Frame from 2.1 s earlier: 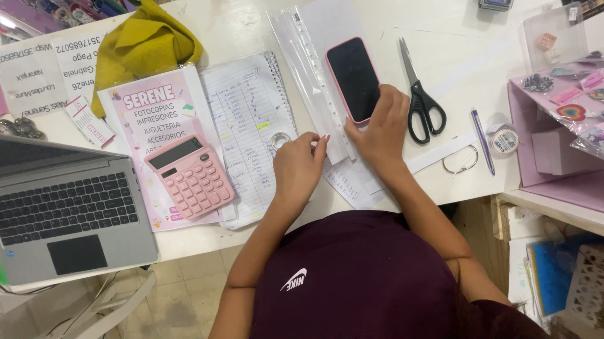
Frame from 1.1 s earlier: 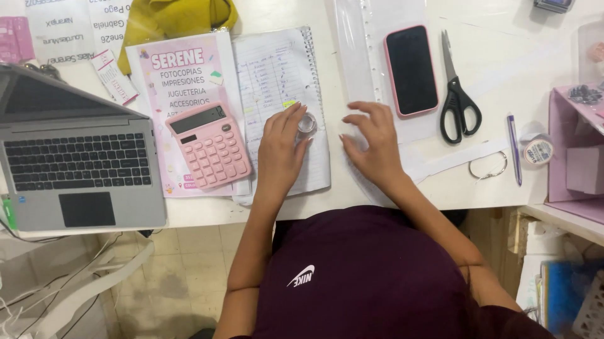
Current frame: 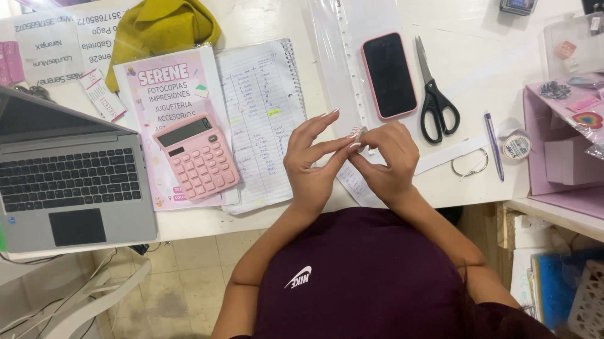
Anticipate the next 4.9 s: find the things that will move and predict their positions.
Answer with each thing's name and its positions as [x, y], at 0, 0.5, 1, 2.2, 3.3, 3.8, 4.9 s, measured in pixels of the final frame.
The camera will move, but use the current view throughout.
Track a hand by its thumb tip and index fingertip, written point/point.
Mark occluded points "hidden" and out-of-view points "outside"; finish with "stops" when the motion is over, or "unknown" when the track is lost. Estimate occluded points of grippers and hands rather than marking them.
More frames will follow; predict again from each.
small roll of clear tape: [359, 137] [355, 139] [372, 140] [328, 131] [331, 131] [338, 127] [360, 111]
clear plastic sleeve with white paper: [357, 73] [357, 73] [357, 73] [360, 70] [374, 105] [379, 102] [397, 102]
left hand: [355, 144]/[350, 137] [350, 132]/[350, 134] [343, 108]/[341, 110] [327, 110]/[324, 112] [331, 120]/[325, 121] [342, 121]/[336, 121] [346, 94]/[347, 99]
right hand: [348, 139]/[356, 145] [343, 140]/[357, 143] [354, 131]/[361, 133] [347, 122]/[342, 103] [349, 153]/[356, 128] [354, 139]/[348, 123] [355, 119]/[354, 108]

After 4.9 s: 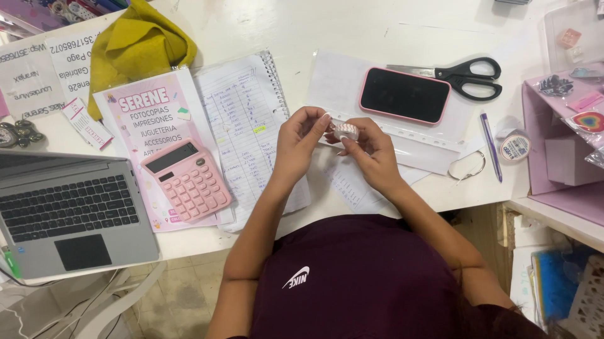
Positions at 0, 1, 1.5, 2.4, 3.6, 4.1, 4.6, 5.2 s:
small roll of clear tape: [345, 131] [355, 125] [350, 117] [350, 113] [350, 110] [357, 113] [364, 112] [365, 112]
left hand: [328, 116]/[331, 119] [324, 109]/[321, 112] [309, 97]/[308, 102] [309, 95]/[308, 101] [318, 129]/[328, 98] [323, 126]/[340, 99] [322, 125]/[341, 100] [335, 128]/[351, 103]
right hand: [341, 137]/[340, 126] [346, 117]/[352, 129] [343, 116]/[353, 123] [346, 108]/[354, 118] [351, 104]/[357, 118] [352, 106]/[362, 115] [361, 113]/[369, 117] [361, 113]/[369, 123]

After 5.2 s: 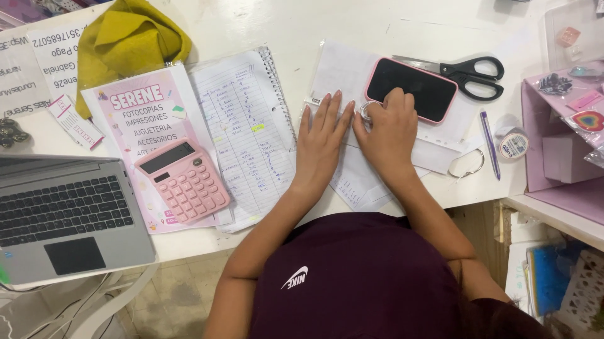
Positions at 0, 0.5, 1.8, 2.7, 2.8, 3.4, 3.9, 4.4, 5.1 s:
smartphone in pink case: [411, 89] [411, 89] [411, 89] [411, 89] [411, 89] [390, 90] [369, 87] stops
small roll of clear tape: [368, 112] [373, 114] [376, 113] [377, 116] [379, 117] [346, 78] stops
clear plastic sleeve with white paper: [389, 107] [389, 107] [389, 107] [389, 107] [389, 107] [362, 92] [339, 87] stops
black-handled scissors: [446, 70] [446, 70] [446, 70] [446, 70] [446, 70] [446, 70] [440, 67] [434, 67] [364, 79]
left hand: [336, 127]/[352, 102] [335, 130]/[351, 102] [349, 133]/[366, 113] [354, 132]/[332, 100] [353, 131]/[333, 99] [328, 77]/[319, 31] [430, 99]/[445, 73] [441, 76]/[464, 51] [388, 64]/[394, 72]
right hand: [362, 112]/[370, 122] [366, 112]/[375, 118] [377, 116]/[376, 106] [378, 122]/[376, 107] [379, 123]/[379, 109] [381, 119]/[406, 87] [430, 92]/[447, 61] [449, 89]/[458, 61] [385, 107]/[382, 76]

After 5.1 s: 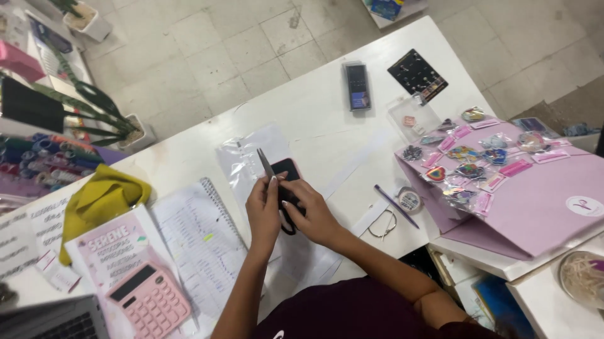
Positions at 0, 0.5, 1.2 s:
small roll of clear tape: [264, 185] [264, 185] [244, 186]
black-handled scissors: [274, 184] [248, 208] [277, 193]
left hand: [273, 176]/[283, 178] [230, 196]/[241, 196] [243, 190]/[241, 188]
right hand: [284, 202]/[276, 182] [270, 232]/[255, 219] [286, 199]/[270, 204]

